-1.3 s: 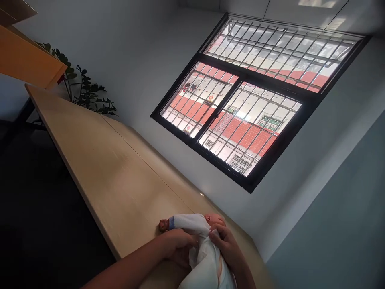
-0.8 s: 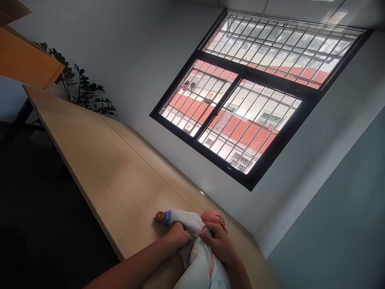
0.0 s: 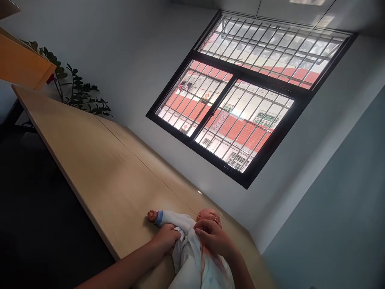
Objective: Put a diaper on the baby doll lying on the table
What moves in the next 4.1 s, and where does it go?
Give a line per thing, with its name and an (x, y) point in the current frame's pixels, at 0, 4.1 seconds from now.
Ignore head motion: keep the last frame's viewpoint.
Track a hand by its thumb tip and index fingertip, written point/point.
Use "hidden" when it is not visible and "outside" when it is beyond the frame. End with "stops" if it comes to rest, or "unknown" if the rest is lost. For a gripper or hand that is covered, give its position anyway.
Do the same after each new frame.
white patterned diaper: (208, 267) (197, 269)
baby doll in white onesie: (199, 234) (204, 255)
left hand: (181, 240)/(183, 235) outside
right hand: (195, 231)/(194, 233) (180, 241)/(187, 240)

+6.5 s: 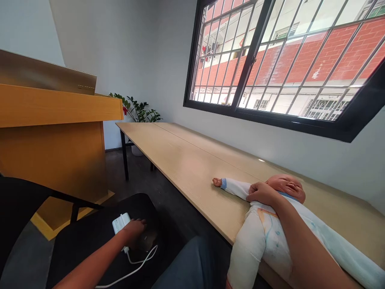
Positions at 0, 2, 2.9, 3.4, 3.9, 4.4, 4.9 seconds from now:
white patterned diaper: (272, 231) (273, 234) (275, 237) (293, 248) (293, 248) (295, 247) (296, 251)
white power bank with cable: (122, 225) (132, 229) (133, 228) hidden hidden hidden hidden
left hand: (137, 251)/(147, 230) (149, 251)/(156, 232) (151, 245)/(153, 228) unknown
right hand: (251, 201)/(254, 199) (250, 199)/(253, 198) (252, 197)/(254, 197) (335, 220)/(344, 233) outside/(343, 286) (344, 272)/(338, 256) (342, 256)/(353, 265)

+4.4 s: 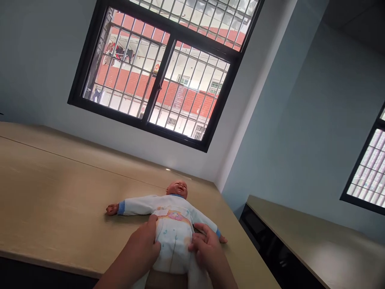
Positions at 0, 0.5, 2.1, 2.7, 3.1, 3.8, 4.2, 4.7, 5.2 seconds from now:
white patterned diaper: (173, 239) (175, 241) (174, 241) (171, 246) (178, 245) (176, 245) (177, 245) (178, 246) (173, 246)
right hand: (192, 238)/(193, 228) (193, 227)/(198, 228) (195, 225)/(197, 226) (176, 230)/(177, 217) (190, 216)/(186, 217) (185, 217)/(182, 220) (190, 215)/(190, 219) (186, 219)/(185, 223) (183, 224)/(175, 229)

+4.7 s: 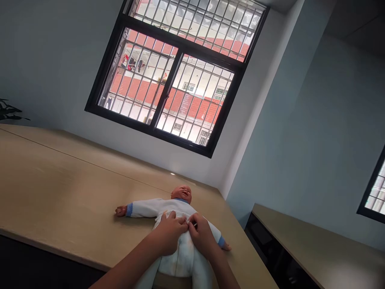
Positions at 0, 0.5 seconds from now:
left hand: (174, 243)/(188, 232) (168, 235)/(185, 230)
right hand: (190, 223)/(189, 227) (187, 227)/(180, 232)

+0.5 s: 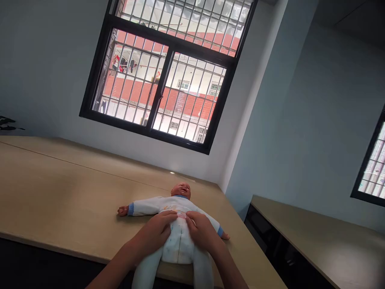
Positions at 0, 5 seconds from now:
right hand: (187, 220)/(181, 224) (210, 261)/(208, 247)

